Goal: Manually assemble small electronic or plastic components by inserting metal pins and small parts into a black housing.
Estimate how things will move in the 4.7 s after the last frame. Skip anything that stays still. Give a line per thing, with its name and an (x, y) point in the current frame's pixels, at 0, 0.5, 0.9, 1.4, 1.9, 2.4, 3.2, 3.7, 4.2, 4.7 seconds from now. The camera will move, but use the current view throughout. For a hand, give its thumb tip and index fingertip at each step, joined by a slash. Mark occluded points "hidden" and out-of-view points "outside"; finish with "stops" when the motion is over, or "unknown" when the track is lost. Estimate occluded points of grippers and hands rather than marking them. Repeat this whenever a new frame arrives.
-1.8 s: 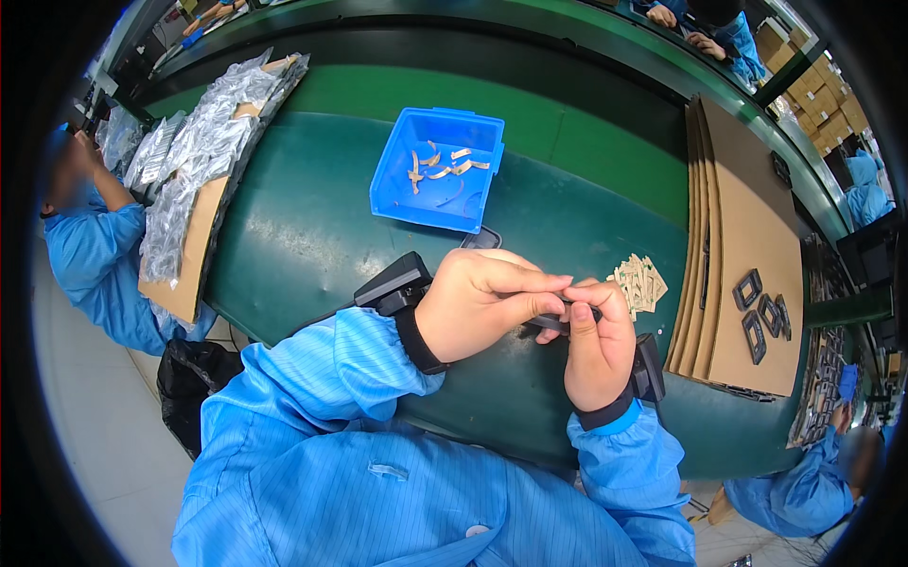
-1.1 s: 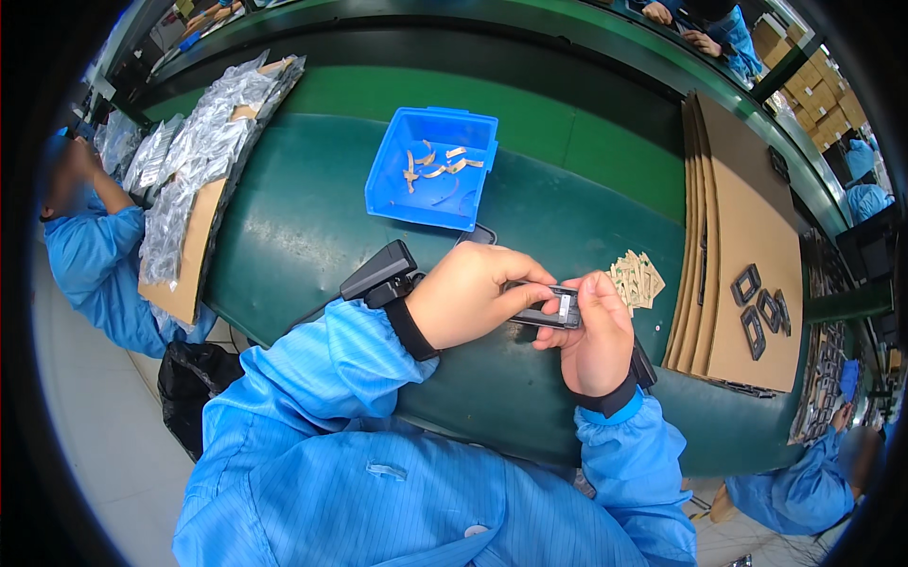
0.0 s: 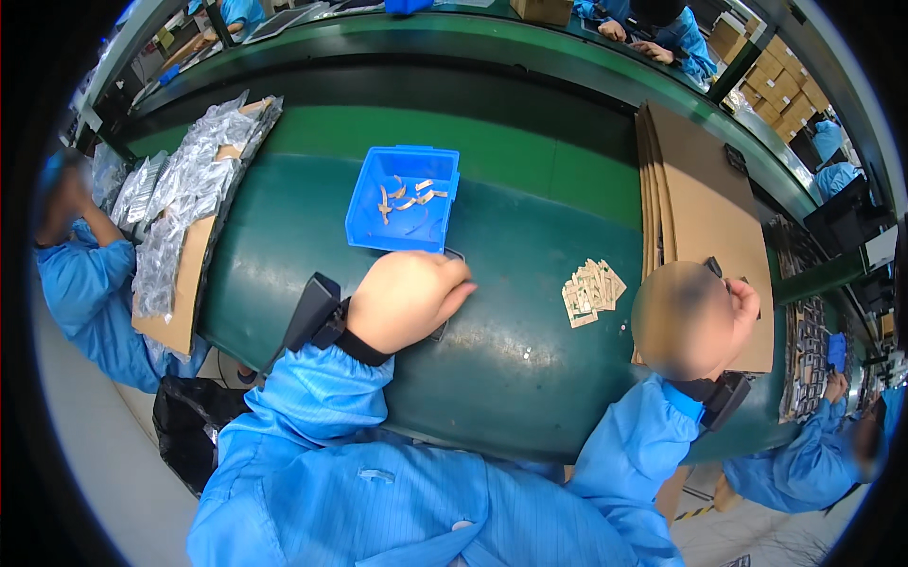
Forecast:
black plastic housing: (712, 272) (706, 296) (701, 307) stops
black plastic housing: (453, 257) (465, 269) (505, 321) (506, 321) (496, 326) stops
adhesive gasket frame with tan backing: hidden hidden hidden (571, 302) (507, 331) (510, 336) (526, 286) (517, 288) (552, 276) (581, 280)
left hand: (463, 292)/(461, 279) (453, 307)/(456, 287) (489, 334)/(495, 321) (505, 337)/(507, 320) (504, 311)/(503, 302) (492, 318)/(500, 303) (503, 311)/(506, 299) (494, 308)/(493, 298) (446, 263)/(453, 259) (440, 238)/(435, 222)
right hand: (717, 285)/(725, 279) (724, 290)/(758, 279) (582, 291)/(593, 272) (585, 299)/(592, 283) (519, 316)/(511, 315) (519, 311)/(510, 314) (524, 312)/(532, 278) (518, 313)/(504, 306) (543, 298)/(542, 290) (584, 298)/(591, 291)

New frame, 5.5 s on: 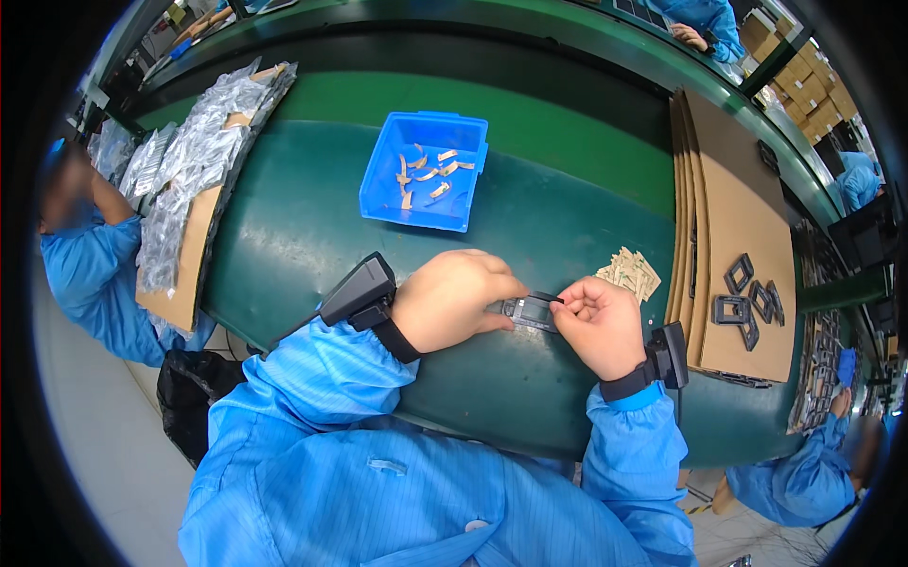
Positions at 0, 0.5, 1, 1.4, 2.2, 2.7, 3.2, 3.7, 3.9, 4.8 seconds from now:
black plastic housing: (531, 313) (535, 314) (538, 317) (535, 319) (538, 312) (545, 304) (542, 304) (542, 303) (538, 287) (536, 283)
adhesive gasket frame with tan backing: (536, 303) (534, 301) (535, 301) (533, 299) (537, 294) (544, 290) (542, 293) (546, 289) (545, 275) (542, 262)
left hand: (504, 324)/(519, 291) (509, 321)/(520, 300) (506, 318)/(519, 300) (509, 318)/(518, 299) (516, 313)/(514, 295) (521, 325)/(533, 309) (518, 327)/(529, 313) (526, 331)/(531, 315) (529, 336)/(526, 317) (519, 253)/(529, 240)
right hand: (554, 307)/(558, 307) (555, 306)/(562, 307) (554, 300)/(560, 307) (552, 297)/(561, 309) (553, 288)/(562, 302) (556, 284)/(564, 296) (555, 284)/(567, 289) (558, 286)/(572, 283) (555, 286)/(568, 275) (557, 268)/(558, 255)

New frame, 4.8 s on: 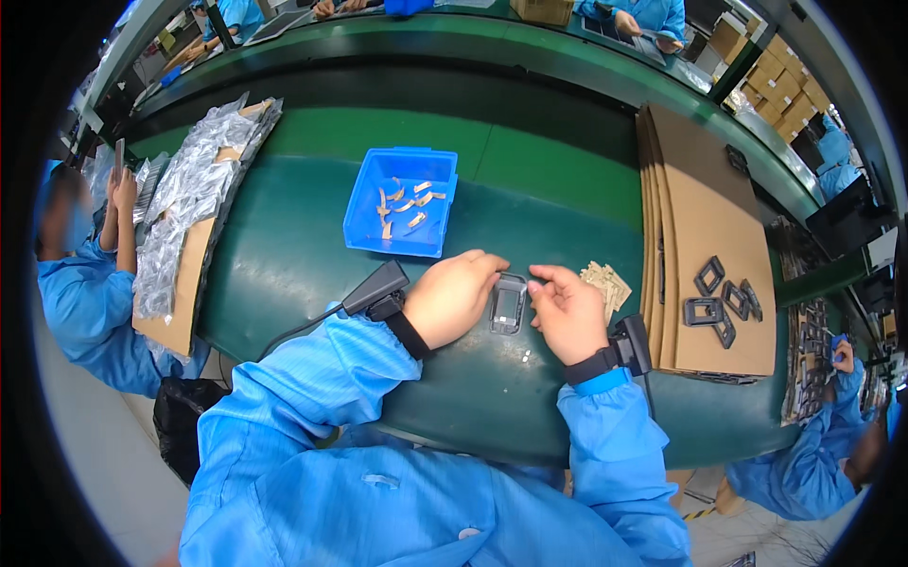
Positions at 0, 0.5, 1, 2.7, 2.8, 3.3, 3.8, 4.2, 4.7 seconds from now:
black plastic housing: (508, 303) (500, 331) (498, 333) (495, 330) (497, 330) (503, 315) (511, 313) (511, 289) (510, 295)
adhesive gasket frame with tan backing: (514, 283) (507, 311) (507, 307) (505, 311) (507, 311) (508, 307) (515, 304) (514, 285) (514, 292)
left hand: (491, 277)/(500, 264) (497, 299)/(505, 291) (497, 300)/(502, 296) (500, 309)/(508, 297) (502, 311)/(514, 297) (505, 303)/(514, 284) (507, 299)/(513, 291) (498, 281)/(485, 266) (498, 282)/(498, 271)
right hand: (529, 289)/(529, 276) (519, 312)/(520, 302) (528, 309)/(536, 300) (520, 310)/(529, 305) (518, 312)/(527, 300) (509, 321)/(510, 289) (527, 308)/(532, 296) (517, 317)/(535, 309) (505, 336)/(528, 319)

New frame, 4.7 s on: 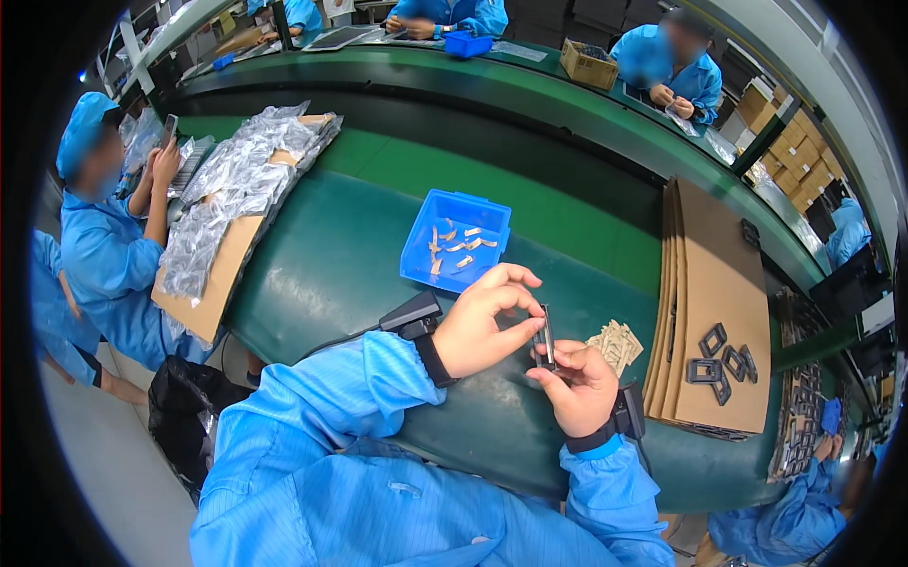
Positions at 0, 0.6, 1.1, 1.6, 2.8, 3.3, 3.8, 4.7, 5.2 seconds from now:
black plastic housing: (545, 339) (542, 345) (533, 347) (550, 335) (545, 359) (550, 361) (537, 371) (548, 346) (552, 343)
adhesive gasket frame with tan backing: (548, 336) (544, 343) (533, 346) (552, 336) (546, 354) (551, 360) (539, 370) (550, 343) (553, 340)
left hand: (536, 326)/(537, 316) (535, 328)/(536, 319) (524, 329)/(526, 322) (467, 249)/(467, 245) (546, 360)/(556, 345) (539, 348)/(523, 347) (545, 351)/(541, 333) (540, 344)/(543, 330) (535, 359)/(541, 348)
right hand: (533, 374)/(556, 361) (522, 381)/(553, 365) (510, 386)/(540, 363) (546, 360)/(562, 333) (567, 355)/(568, 351) (581, 340)/(559, 340) (528, 366)/(528, 336) (542, 373)/(556, 335) (528, 378)/(552, 344)

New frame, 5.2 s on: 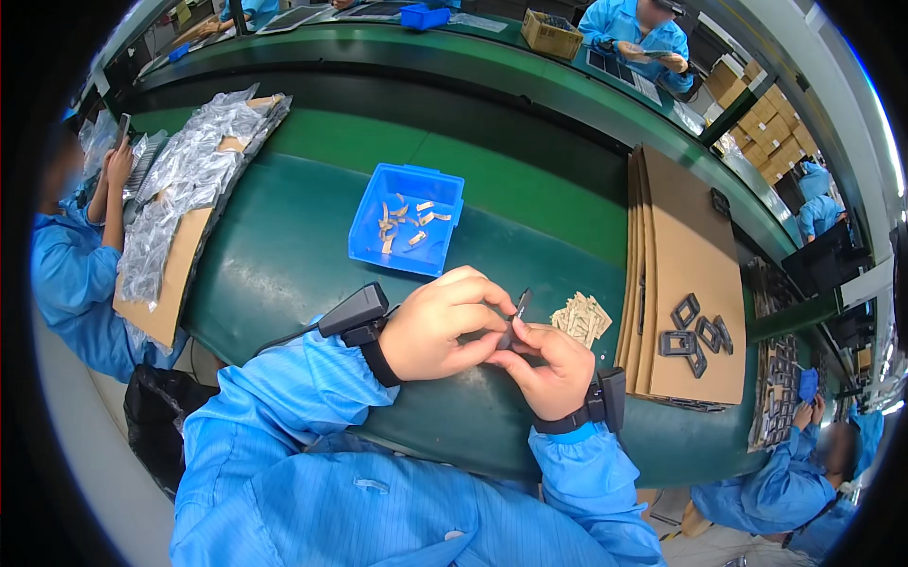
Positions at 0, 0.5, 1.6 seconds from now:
black plastic housing: (514, 320) (503, 322) (497, 335)
adhesive gasket frame with tan backing: (515, 318) (505, 321) (498, 330)
right hand: (491, 358)/(515, 321) (489, 356)/(506, 327) (523, 333)/(524, 321)

